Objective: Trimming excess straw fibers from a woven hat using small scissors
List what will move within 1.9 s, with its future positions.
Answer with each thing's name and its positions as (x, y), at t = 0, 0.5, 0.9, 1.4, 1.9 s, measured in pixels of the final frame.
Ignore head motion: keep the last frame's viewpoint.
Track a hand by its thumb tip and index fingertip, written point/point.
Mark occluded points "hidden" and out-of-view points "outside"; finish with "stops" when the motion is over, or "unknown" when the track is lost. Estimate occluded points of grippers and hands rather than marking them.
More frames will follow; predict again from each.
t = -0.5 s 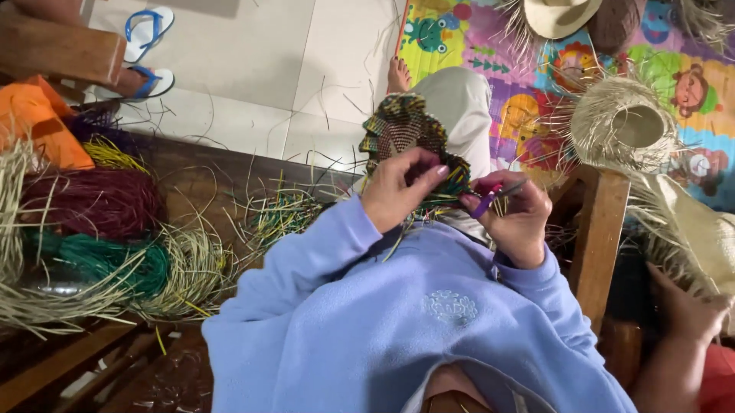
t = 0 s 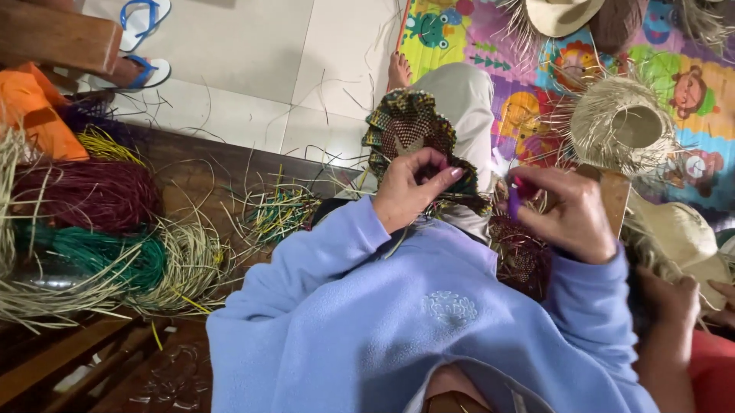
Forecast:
small purple-handled scissors: (513, 195) (507, 178) (508, 179) (540, 162) (505, 143)
right hand: (510, 203)/(512, 170) (527, 195)/(518, 165) (525, 195)/(517, 167) (510, 187)/(520, 151) (475, 173)/(487, 152)

